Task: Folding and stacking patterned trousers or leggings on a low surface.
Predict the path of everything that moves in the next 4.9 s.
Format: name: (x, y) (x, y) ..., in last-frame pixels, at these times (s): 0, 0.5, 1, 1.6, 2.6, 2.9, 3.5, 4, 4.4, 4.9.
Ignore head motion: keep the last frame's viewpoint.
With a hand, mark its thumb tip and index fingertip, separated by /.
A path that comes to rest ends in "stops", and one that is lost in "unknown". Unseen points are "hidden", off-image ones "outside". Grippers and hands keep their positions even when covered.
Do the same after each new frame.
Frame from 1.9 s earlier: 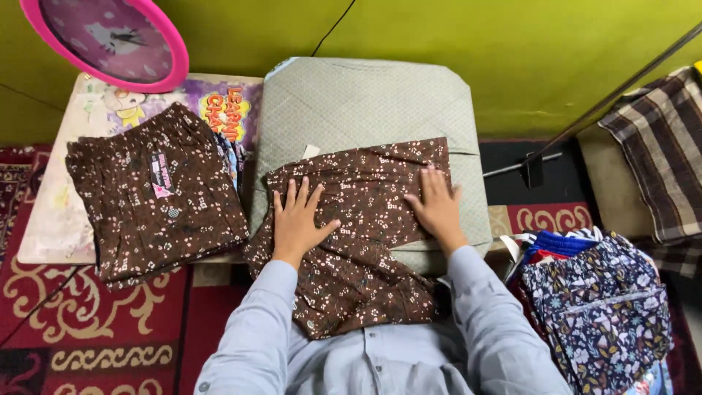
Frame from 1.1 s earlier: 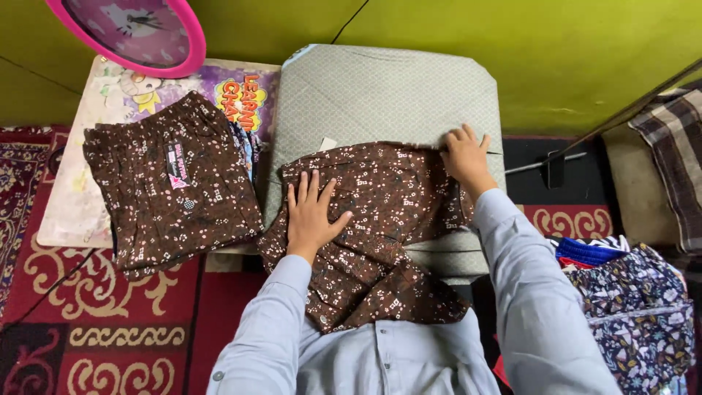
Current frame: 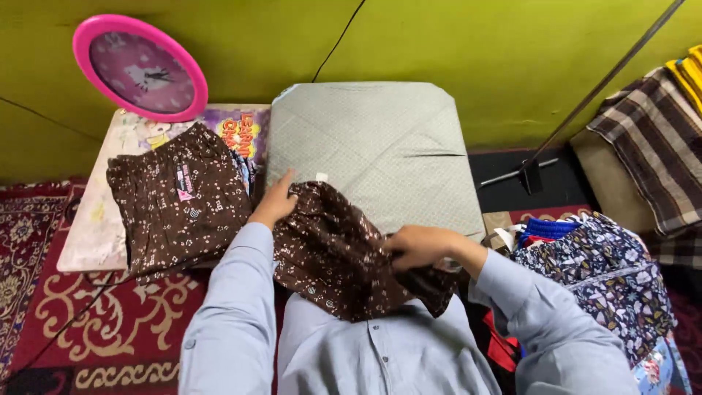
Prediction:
brown floral patterned shorts: (346, 252) (357, 267) (391, 63) (359, 178) (358, 179) (359, 183) (363, 213) (356, 224) stops
left hand: (297, 198)/(291, 172) (316, 213)/(318, 204) (257, 95)/(264, 80) (304, 246)/(302, 236) (357, 233)/(347, 202) (367, 242)/(354, 208) (340, 263)/(336, 267) (339, 216)/(331, 192) (337, 220)/(324, 194) (337, 219)/(325, 188)
right hand: (397, 270)/(392, 261) (410, 292)/(410, 284) (474, 98)/(482, 75) (479, 254)/(476, 243) (354, 243)/(359, 205) (406, 190)/(415, 169) (441, 251)/(438, 252) (416, 184)/(422, 171) (421, 184)/(430, 177) (440, 193)/(456, 182)

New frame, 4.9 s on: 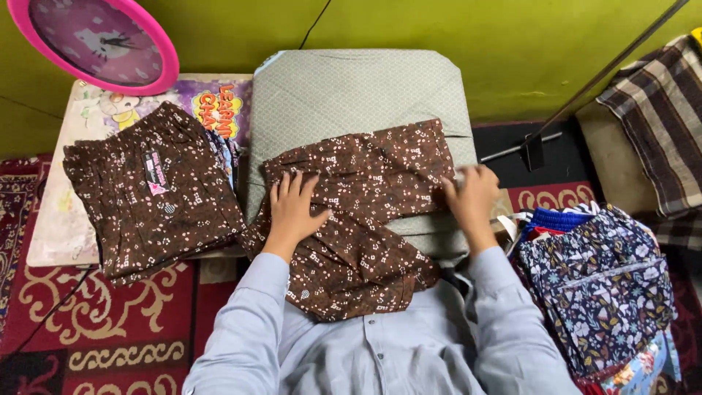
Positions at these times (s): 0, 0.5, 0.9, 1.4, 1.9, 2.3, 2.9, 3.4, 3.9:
brown floral patterned shorts: (351, 214) (354, 212) (351, 215) (356, 221) (339, 245) (381, 83) (373, 170) stops
left hand: (329, 213)/(315, 178) (338, 205)/(318, 169) (337, 206)/(318, 170) (329, 195)/(312, 166) (278, 184)/(275, 175) (234, 115)/(219, 97) (307, 227)/(304, 219) (350, 222)/(341, 192) (350, 229)/(345, 196)
right hand: (442, 181)/(459, 169) (392, 172)/(406, 145) (332, 208)/(328, 170) (430, 151)/(433, 144) (399, 260)/(405, 246) (505, 109)/(504, 89) (485, 233)/(492, 219) (397, 209)/(412, 179) (350, 231)/(349, 195)

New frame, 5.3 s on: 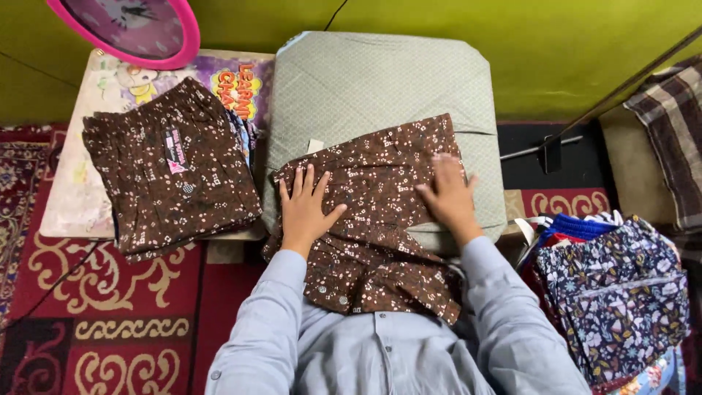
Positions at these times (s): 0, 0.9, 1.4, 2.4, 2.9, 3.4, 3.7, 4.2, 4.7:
brown floral patterned shorts: (371, 214) (366, 213) (366, 216) (376, 205) (368, 202) (370, 197) (365, 190) (368, 198) (393, 140)
left hand: (345, 206)/(327, 174) (343, 203)/(327, 172) (308, 218)/(298, 197) (283, 213)/(267, 202) (259, 192)/(247, 188) (254, 194)/(243, 193) (262, 192)/(251, 192) (262, 184)/(248, 176) (249, 112)/(237, 99)
right hand: (415, 185)/(433, 155) (384, 178)/(401, 148) (435, 256)/(449, 244) (452, 242)/(459, 234) (483, 279)/(482, 277) (461, 179)/(458, 171) (437, 163)/(433, 162) (449, 161)/(447, 160) (538, 121)/(536, 107)

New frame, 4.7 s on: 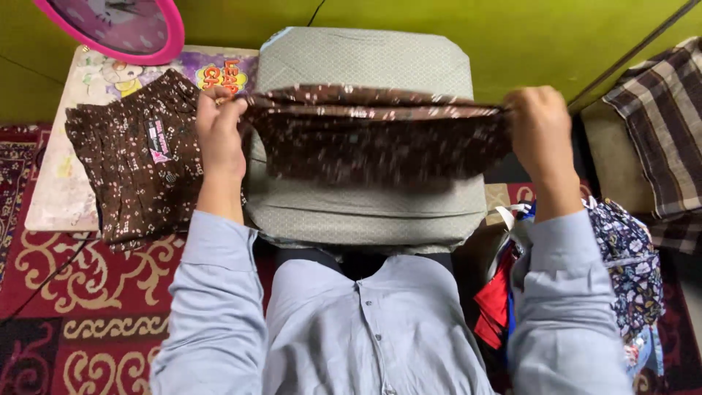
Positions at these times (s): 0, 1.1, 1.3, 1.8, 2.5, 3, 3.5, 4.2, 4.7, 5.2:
brown floral patterned shorts: (378, 132) (376, 171) (381, 180) (379, 177) (380, 175) (380, 177) (384, 178) (376, 180) stops
left hand: (240, 107)/(229, 94) (327, 188)/(315, 163) (354, 207)/(339, 172) (353, 211)/(339, 171) (354, 205)/(339, 167) (335, 193)/(326, 171) (324, 202)/(290, 166) (335, 195)/(324, 172) (334, 195)/(323, 171) (329, 190)/(323, 172)
right hand: (515, 113)/(511, 99) (420, 182)/(431, 169) (358, 206)/(368, 174) (352, 202)/(367, 162) (388, 211)/(408, 172) (464, 223)/(463, 218) (326, 213)/(323, 206) (377, 183)/(390, 154) (392, 149)/(412, 131) (389, 207)/(413, 180)

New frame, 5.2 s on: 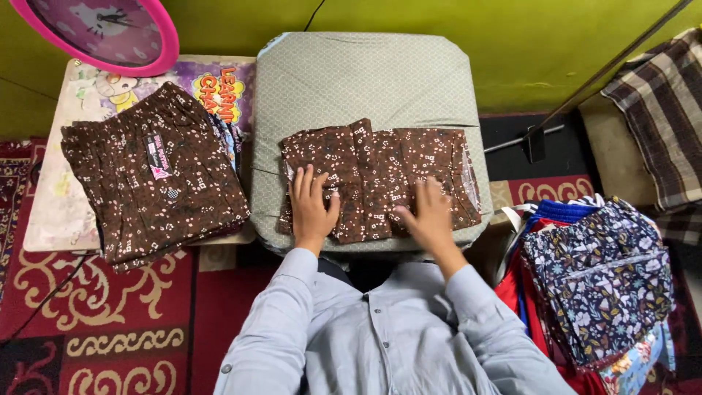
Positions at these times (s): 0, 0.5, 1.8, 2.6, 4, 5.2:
brown floral patterned shorts: (378, 182) (383, 182) (385, 179) (381, 181) (385, 192) (377, 198)
left hand: (335, 194)/(328, 177) (324, 197)/(300, 171) (361, 218)/(344, 175) (351, 224)/(345, 200) (304, 137)/(286, 114) (346, 215)/(334, 182)
right hand: (395, 209)/(417, 180) (352, 211)/(349, 206) (355, 207)/(368, 166) (415, 234)/(428, 197) (474, 123)/(472, 112) (414, 173)/(435, 147)

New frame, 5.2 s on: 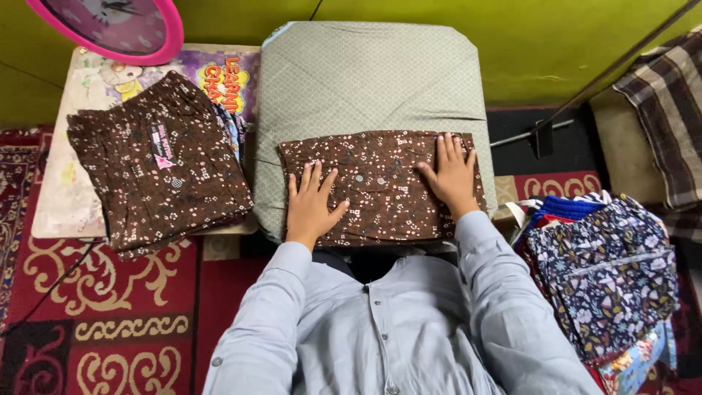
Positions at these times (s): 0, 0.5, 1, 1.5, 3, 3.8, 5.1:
left hand: (347, 205)/(335, 171) (341, 198)/(326, 166) (327, 202)/(309, 167) (332, 193)/(310, 163) (330, 193)/(319, 170) (339, 195)/(303, 161) (354, 208)/(332, 168)
right hand: (417, 163)/(439, 138) (454, 240)/(453, 219) (455, 197)/(459, 195) (361, 206)/(358, 186) (363, 220)/(383, 175) (494, 195)/(490, 184) (383, 178)/(398, 141)

